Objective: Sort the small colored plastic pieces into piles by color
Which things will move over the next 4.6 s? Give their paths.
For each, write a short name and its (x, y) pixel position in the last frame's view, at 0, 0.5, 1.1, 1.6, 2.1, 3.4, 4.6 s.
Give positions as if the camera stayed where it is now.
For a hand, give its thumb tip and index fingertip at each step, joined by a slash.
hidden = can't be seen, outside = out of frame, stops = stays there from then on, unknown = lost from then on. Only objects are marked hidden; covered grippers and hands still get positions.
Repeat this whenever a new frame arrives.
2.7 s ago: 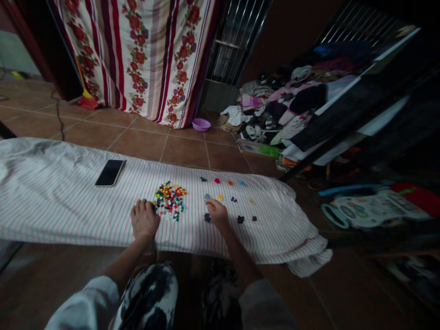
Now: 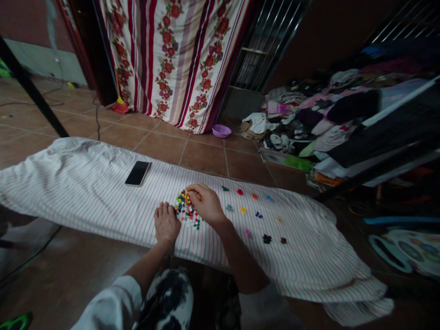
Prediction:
small dark gray plastic piece: hidden hidden (185, 189) (208, 207) (235, 227) hidden hidden
right hand: (191, 191)/(183, 191) (187, 190)/(183, 192) (186, 191)/(183, 190) (209, 210)/(207, 208) (238, 229)/(233, 223) (237, 232)/(230, 224) (198, 194)/(193, 193)

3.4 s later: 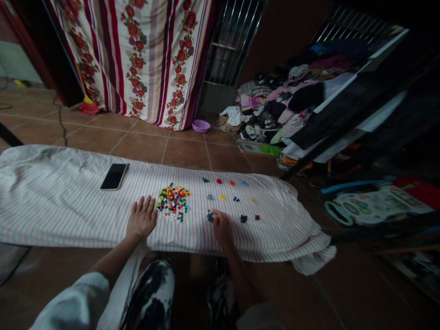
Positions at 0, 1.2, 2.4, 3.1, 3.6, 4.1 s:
small dark gray plastic piece: hidden hidden (172, 184) (205, 199) (209, 210) (209, 213)
right hand: (217, 218)/(212, 211) (179, 189)/(175, 188) (173, 186)/(171, 186) (207, 201)/(203, 200) (214, 212)/(207, 210) (216, 217)/(207, 211)

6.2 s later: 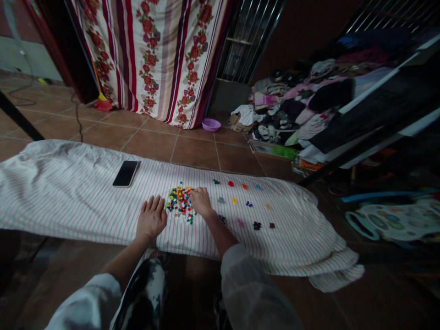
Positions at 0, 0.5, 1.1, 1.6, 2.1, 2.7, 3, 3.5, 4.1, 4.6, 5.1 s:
small dark gray plastic piece: hidden hidden (187, 192) (204, 205) (226, 219) (225, 221) hidden hidden hidden hidden hidden
right hand: (191, 195)/(188, 195) (188, 192)/(187, 194) (190, 195)/(187, 194) (206, 206)/(203, 203) (230, 220)/(227, 216) (229, 226)/(225, 222) (224, 224)/(220, 220) (227, 222)/(221, 216) (229, 220)/(224, 214) (228, 223)/(221, 215) (223, 223)/(223, 214)

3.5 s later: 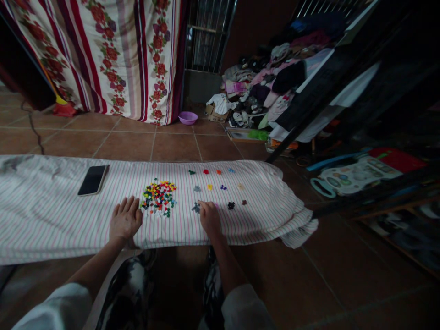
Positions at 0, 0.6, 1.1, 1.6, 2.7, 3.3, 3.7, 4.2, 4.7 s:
right hand: (203, 208)/(198, 203) (205, 205)/(201, 200) (205, 208)/(198, 202) (199, 209)/(199, 201) (202, 207)/(199, 202) (204, 211)/(197, 203) (203, 210)/(197, 200) (203, 209)/(197, 200) (189, 212)/(183, 208)

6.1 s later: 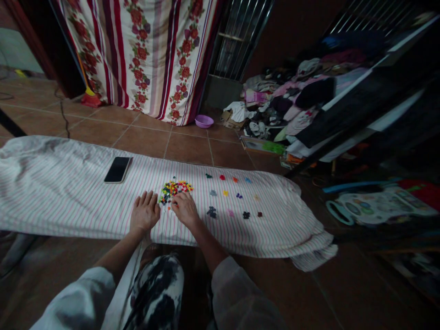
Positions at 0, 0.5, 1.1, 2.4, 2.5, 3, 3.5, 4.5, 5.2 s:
small light gray plastic piece: (172, 202) (206, 192) (216, 194) hidden hidden hidden hidden hidden hidden
small gray plastic piece: hidden hidden hidden hidden hidden hidden (163, 202) (204, 207) (216, 214)
right hand: (172, 204)/(171, 205) (207, 195)/(203, 191) (219, 195)/(216, 192) (212, 193)/(206, 189) (203, 194)/(198, 191) (165, 203)/(165, 205) (165, 204)/(166, 204) (208, 208)/(205, 209) (221, 214)/(217, 215)

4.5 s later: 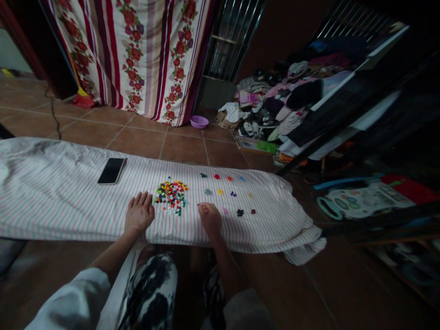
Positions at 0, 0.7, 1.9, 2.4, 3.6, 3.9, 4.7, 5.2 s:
small gray plastic piece: (199, 205) (211, 212) hidden hidden hidden hidden hidden hidden
small black plastic piece: hidden hidden hidden hidden (171, 200) (178, 197) (225, 202) (234, 208)
right hand: (203, 207)/(200, 208) (216, 212)/(212, 213) (214, 212)/(210, 209) (180, 206)/(178, 206) (172, 201)/(171, 201) (176, 197)/(176, 199) (228, 205)/(226, 206) unknown

